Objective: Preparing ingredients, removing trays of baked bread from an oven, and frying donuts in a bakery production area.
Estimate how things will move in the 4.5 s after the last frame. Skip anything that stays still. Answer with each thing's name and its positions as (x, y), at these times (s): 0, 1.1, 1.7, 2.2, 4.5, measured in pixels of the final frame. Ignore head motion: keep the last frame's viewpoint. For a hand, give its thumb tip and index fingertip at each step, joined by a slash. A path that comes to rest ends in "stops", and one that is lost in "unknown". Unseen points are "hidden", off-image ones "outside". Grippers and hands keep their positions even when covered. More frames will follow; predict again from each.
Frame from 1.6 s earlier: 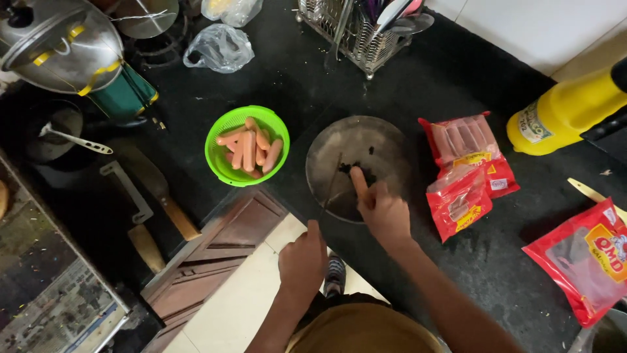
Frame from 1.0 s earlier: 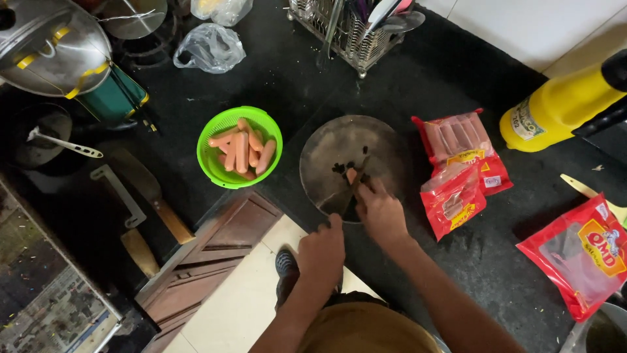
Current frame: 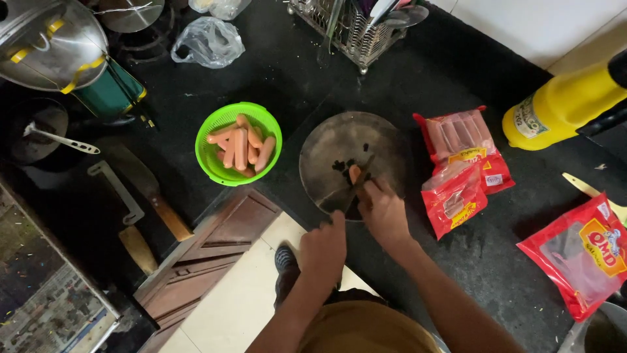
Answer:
pink sausage: (358, 180) (358, 185) (355, 185) (285, 147) hidden
dark-bladed kitchen knife: (354, 190) (361, 197) (362, 203) (258, 220) hidden
left hand: (336, 236)/(334, 220) (340, 241)/(338, 233) (335, 251)/(336, 236) (265, 268)/(258, 266) outside
right hand: (361, 200)/(364, 191) (366, 211)/(370, 206) (369, 211)/(372, 207) (291, 151)/(294, 145) unknown

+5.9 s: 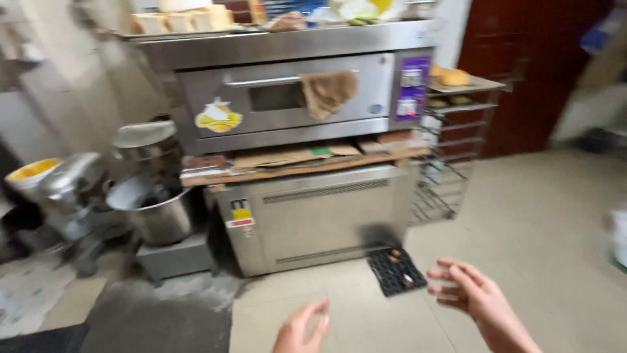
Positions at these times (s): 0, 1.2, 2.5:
red-handled black pliers: hidden (247, 24) (379, 79)
dark gray pot holder: hidden (244, 22) (265, 88)
left hand: (325, 320)/(326, 304) (230, 20)/(232, 23) (255, 85)/(255, 82)
right hand: (452, 269)/(438, 265) (244, 26)/(257, 28) (383, 94)/(380, 102)

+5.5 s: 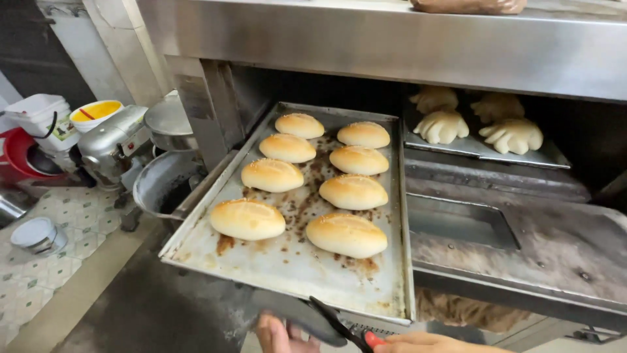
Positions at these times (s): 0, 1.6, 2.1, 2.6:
red-handled black pliers: (355, 333) (556, 336) outside outside
dark gray pot holder: (297, 316) hidden (202, 240) (279, 334)
baking tray of oval bread rolls: (312, 191) (306, 261) (397, 246) (384, 223)
right hand: (408, 332)/(403, 335) (570, 338)/outside unknown

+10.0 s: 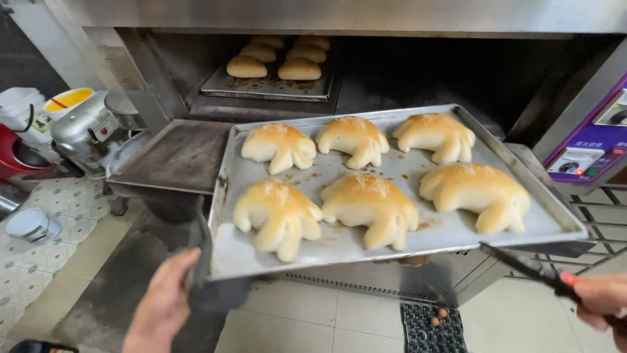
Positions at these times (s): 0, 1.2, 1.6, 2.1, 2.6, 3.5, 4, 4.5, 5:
red-handled black pliers: (554, 280) outside (605, 200) outside outside (461, 137) (446, 111) (451, 105) (467, 104)
dark gray pot holder: (211, 275) (370, 271) (366, 262) (368, 310) (303, 237) (240, 284) (258, 258) (267, 238) (279, 110)
steel oven door with window and handle: (328, 181) (328, 181) (328, 181) (328, 181) (328, 181) (328, 181) (334, 166) (328, 161) (322, 97)
baking tray of claw-shaped buns: (377, 181) (362, 179) (372, 183) (430, 239) (444, 224) (407, 78) (401, 65) (378, 53) hidden
left hand: (195, 255)/(198, 253) (371, 272)/(369, 257) (378, 266)/(379, 266) (375, 318)/(375, 296) (293, 250)/(300, 237) (229, 291)/(231, 287) (243, 256)/(248, 253) (254, 221)/(264, 207) (251, 105)/(260, 84)
right hand: (571, 277)/(568, 298) (624, 201)/outside (576, 191)/(613, 214) unknown

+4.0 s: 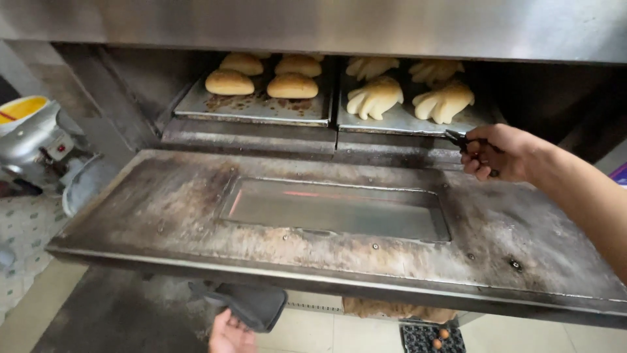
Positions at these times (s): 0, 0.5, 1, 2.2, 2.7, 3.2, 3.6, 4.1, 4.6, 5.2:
red-handled black pliers: (467, 146) (526, 180) (566, 192) outside outside outside hidden hidden hidden hidden
dark gray pot holder: (245, 302) (255, 284) (267, 142) outside outside outside hidden hidden hidden hidden
steel oven door with window and handle: (335, 209) (330, 209) (323, 139) (312, 135) (312, 135) (312, 135) (312, 135) hidden hidden hidden
left hand: (227, 309)/(233, 303) (240, 273)/(252, 254) (232, 146)/(244, 120) outside outside (95, 38)/outside unknown
right hand: (465, 139)/(482, 147) (541, 194)/(529, 239) (590, 223)/(544, 256) outside outside (199, 42)/(199, 18) outside unknown

